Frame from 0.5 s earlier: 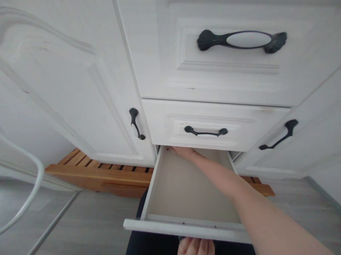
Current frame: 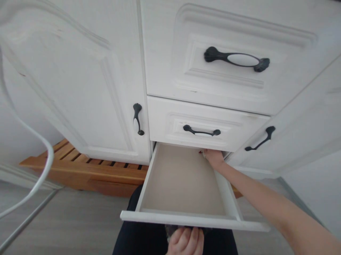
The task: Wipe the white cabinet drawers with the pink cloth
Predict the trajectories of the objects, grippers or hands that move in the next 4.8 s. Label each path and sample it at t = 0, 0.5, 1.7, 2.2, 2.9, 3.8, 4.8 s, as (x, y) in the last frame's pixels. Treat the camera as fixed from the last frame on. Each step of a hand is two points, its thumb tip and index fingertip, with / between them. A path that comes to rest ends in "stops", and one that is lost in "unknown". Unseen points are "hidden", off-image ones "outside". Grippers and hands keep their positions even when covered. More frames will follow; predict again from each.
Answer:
pink cloth: (204, 152) (219, 208) (161, 203) (178, 150) (194, 155) (193, 199) (219, 207)
left hand: (197, 235)/(202, 233) (197, 237)/(202, 234) (201, 227)/(199, 233) (198, 229)/(202, 233) (198, 232)/(203, 232) (198, 233)/(202, 234) (198, 238)/(203, 235)
right hand: (206, 151)/(203, 149) (229, 214)/(231, 216) (162, 207)/(158, 206) (179, 150)/(174, 146) (197, 158)/(194, 157) (203, 199)/(196, 199) (229, 216)/(224, 211)

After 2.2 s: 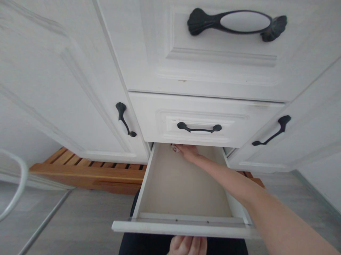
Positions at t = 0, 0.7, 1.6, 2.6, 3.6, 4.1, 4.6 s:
pink cloth: (177, 149) (194, 153) (193, 202) (223, 211) (253, 240) (249, 245) (246, 249)
white bottom drawer with black handle: (190, 229) (193, 232) (195, 230) (193, 231) (194, 231) (192, 207) (188, 160)
left hand: (200, 235)/(204, 239) (199, 240)/(205, 239) (201, 238)/(205, 240) (200, 246)/(205, 241) (202, 243)/(205, 241) (200, 218)/(204, 215) (192, 174)/(197, 163)
right hand: (178, 149)/(173, 145) (197, 157)/(194, 155) (204, 202)/(197, 201) (234, 220)/(228, 215) (261, 246)/outside unknown

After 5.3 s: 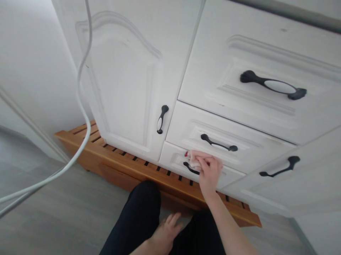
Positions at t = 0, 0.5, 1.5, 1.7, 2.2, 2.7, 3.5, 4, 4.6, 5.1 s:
pink cloth: (198, 158) (161, 155) (211, 171) (180, 157) (169, 163) (162, 161) (196, 184) (220, 182) (216, 216) (200, 251)
left hand: (174, 242)/(183, 226) (168, 237)/(173, 232) (170, 236)/(174, 233) (169, 235)/(173, 233) (170, 235)/(174, 232) (168, 234)/(173, 231) (168, 234)/(172, 232) (167, 235)/(170, 234) (166, 242)/(172, 237) outside/(192, 229)
right hand: (204, 166)/(197, 159) (158, 159)/(155, 157) (217, 177)/(208, 169) (187, 161)/(180, 155) (167, 168)/(165, 165) (156, 166)/(155, 162) (201, 187)/(193, 184) (222, 187)/(216, 182) (219, 215)/(215, 206) (210, 246)/(203, 230)

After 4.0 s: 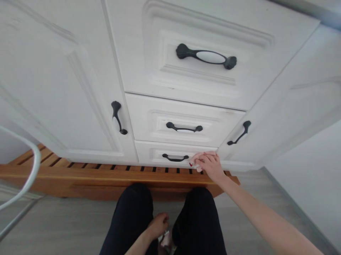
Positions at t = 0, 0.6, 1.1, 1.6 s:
pink cloth: (199, 161) (200, 191) (189, 225) (190, 238)
left hand: (165, 223)/(168, 221) (163, 230)/(169, 223) (186, 238)/(180, 210) outside/(184, 217)
right hand: (201, 165)/(196, 162) (203, 189)/(199, 182) (196, 218)/(190, 207) (197, 227)/(190, 215)

